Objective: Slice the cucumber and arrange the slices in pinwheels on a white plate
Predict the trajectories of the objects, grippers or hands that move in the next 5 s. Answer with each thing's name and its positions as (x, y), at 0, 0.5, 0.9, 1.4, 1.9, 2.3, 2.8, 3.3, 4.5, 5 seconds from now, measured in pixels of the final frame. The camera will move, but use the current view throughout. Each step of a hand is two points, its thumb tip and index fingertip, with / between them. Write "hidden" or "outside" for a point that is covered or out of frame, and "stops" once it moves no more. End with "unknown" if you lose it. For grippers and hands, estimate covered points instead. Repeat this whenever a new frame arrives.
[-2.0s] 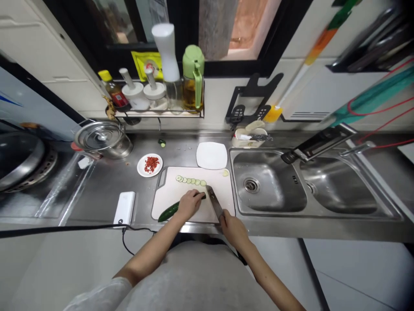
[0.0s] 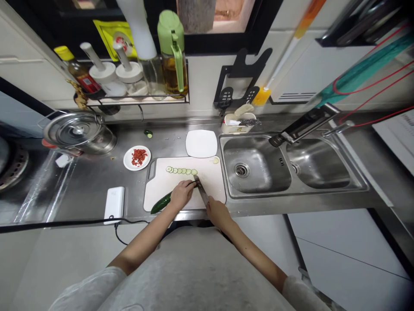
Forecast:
long green cucumber: (169, 199) (168, 198) (170, 198) (169, 198) (173, 195) (175, 192) (173, 184) (167, 142) (163, 142) (162, 143)
kitchen knife with black handle: (204, 194) (203, 194) (204, 195) (203, 196) (212, 188) (219, 190) (205, 195) stops
cucumber slice: hidden hidden hidden (196, 180) (205, 181) (208, 183) (192, 193) (191, 192) (191, 192) (188, 185)
left hand: (193, 188)/(197, 184) (193, 188)/(196, 184) (193, 187)/(197, 184) (193, 187)/(197, 183) (186, 195)/(182, 183) (177, 196)/(175, 186) (175, 176)/(176, 175) (173, 144)/(168, 140) (164, 149)/(163, 141) (193, 195)/(195, 191)
right hand: (210, 204)/(208, 204) (210, 205)/(208, 205) (210, 206)/(208, 205) (209, 206)/(207, 204) (222, 200)/(220, 192) (232, 200)/(231, 187) (216, 199)/(211, 189) (220, 194)/(218, 185) (223, 201)/(215, 196) (223, 201)/(218, 198)

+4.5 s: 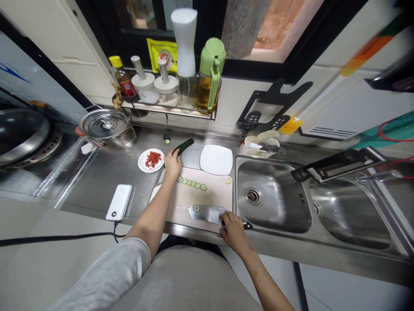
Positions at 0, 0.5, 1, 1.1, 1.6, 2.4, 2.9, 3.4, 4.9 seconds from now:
kitchen knife with black handle: (211, 214) (212, 216) (222, 216) (221, 215) (220, 210) (210, 205) (206, 209) (204, 211) (203, 212)
cucumber slice: (196, 208) (194, 200) (191, 193) (183, 188) (186, 192) (194, 198) stops
left hand: (178, 158)/(179, 150) (197, 212)/(200, 208) (190, 192)/(192, 190) (184, 187)/(186, 186) (186, 192)/(185, 191) (192, 199)/(192, 198) (192, 199)/(193, 198) (191, 199)/(193, 198) (193, 200)/(193, 194)
right hand: (227, 227)/(221, 219) (229, 227)/(223, 222) (240, 233)/(235, 224) (236, 231)/(233, 223) (230, 224)/(228, 227) (219, 220)/(217, 216) (215, 222)/(214, 219) (214, 223)/(210, 220) (214, 227)/(210, 221)

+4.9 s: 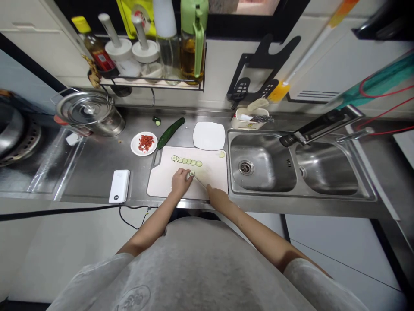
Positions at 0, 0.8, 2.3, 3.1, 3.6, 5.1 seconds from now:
kitchen knife with black handle: (202, 184) (219, 191) (215, 191) (203, 185) stops
cucumber slice: (192, 174) (201, 173) (205, 171) stops
cucumber slice: (174, 157) (174, 157) (186, 171) (192, 175) stops
left hand: (192, 176)/(191, 171) (200, 173)/(201, 170) (182, 169)/(183, 167) (192, 177)/(190, 174) stops
right hand: (213, 195)/(209, 191) (228, 203)/(225, 200) (223, 204)/(219, 199) (212, 196)/(209, 192) stops

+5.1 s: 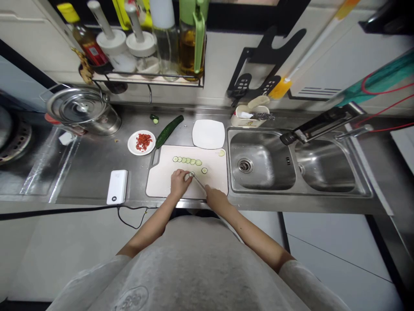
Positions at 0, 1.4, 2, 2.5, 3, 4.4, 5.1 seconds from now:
kitchen knife with black handle: (201, 185) (211, 193) (226, 193) (225, 192) (221, 189) (199, 183) (198, 186)
cucumber slice: (191, 175) (193, 175) (204, 170) stops
cucumber slice: (175, 159) (175, 159) (175, 159) (175, 159) (174, 160) (190, 173) (190, 173)
left hand: (191, 176)/(190, 173) (192, 176)/(192, 175) (204, 169)/(207, 168) (200, 169)/(201, 167) (175, 161)/(176, 158) (187, 172)/(187, 172) (186, 173)/(187, 172)
right hand: (211, 195)/(207, 191) (221, 207)/(218, 201) (234, 208)/(231, 203) (233, 205)/(230, 201) (229, 202)/(227, 197) (208, 194)/(205, 190) (207, 195)/(204, 191)

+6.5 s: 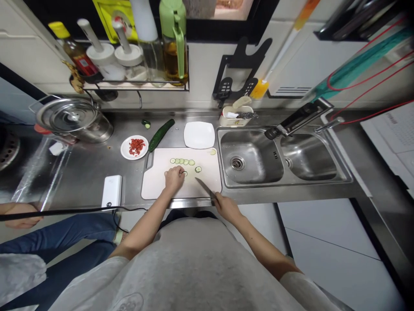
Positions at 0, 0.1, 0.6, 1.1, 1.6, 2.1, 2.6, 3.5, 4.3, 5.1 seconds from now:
kitchen knife with black handle: (206, 188) (211, 187) (219, 185) (216, 183) (214, 182) (204, 181) (195, 182) (193, 182) (192, 183) (195, 185)
cucumber slice: (185, 174) (186, 173) (199, 168) stops
cucumber slice: (173, 161) (173, 161) (173, 161) (173, 161) (173, 162) (183, 174) stops
left hand: (183, 173)/(183, 173) (185, 172)/(185, 171) (198, 167)/(199, 167) (181, 165)/(181, 163) (172, 163)/(173, 161) (181, 173)/(183, 172) stops
right hand: (215, 200)/(215, 197) (220, 200)/(220, 197) (225, 199)/(225, 196) (222, 194)/(222, 192) (219, 193)/(219, 190) (211, 192)/(212, 189) (204, 191)/(203, 188) (203, 192)/(200, 188) (201, 192)/(197, 189) (207, 198)/(204, 194)

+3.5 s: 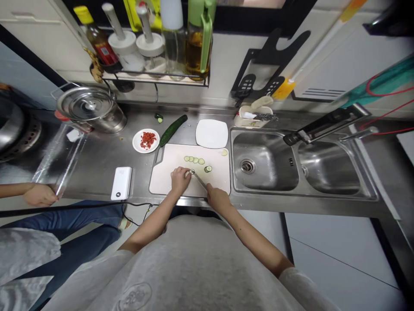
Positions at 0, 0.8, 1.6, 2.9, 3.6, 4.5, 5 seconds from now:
kitchen knife with black handle: (202, 182) (201, 183) (204, 186) (229, 188) (226, 185) (224, 184) (211, 181)
cucumber slice: (192, 172) (192, 172) (192, 171) (210, 168) stops
cucumber slice: (187, 158) (187, 158) (187, 158) (187, 158) (187, 158) (188, 161) (190, 169)
left hand: (189, 173)/(190, 171) (189, 173)/(190, 171) (191, 172)/(190, 170) (209, 167)/(211, 167) (208, 165)/(209, 164) (186, 162)/(187, 161) (186, 168)/(188, 167)
right hand: (211, 193)/(208, 189) (209, 193)/(205, 189) (215, 200)/(211, 196) (234, 200)/(232, 193) (229, 195)/(229, 190) (229, 195)/(228, 192) (218, 193)/(217, 188)

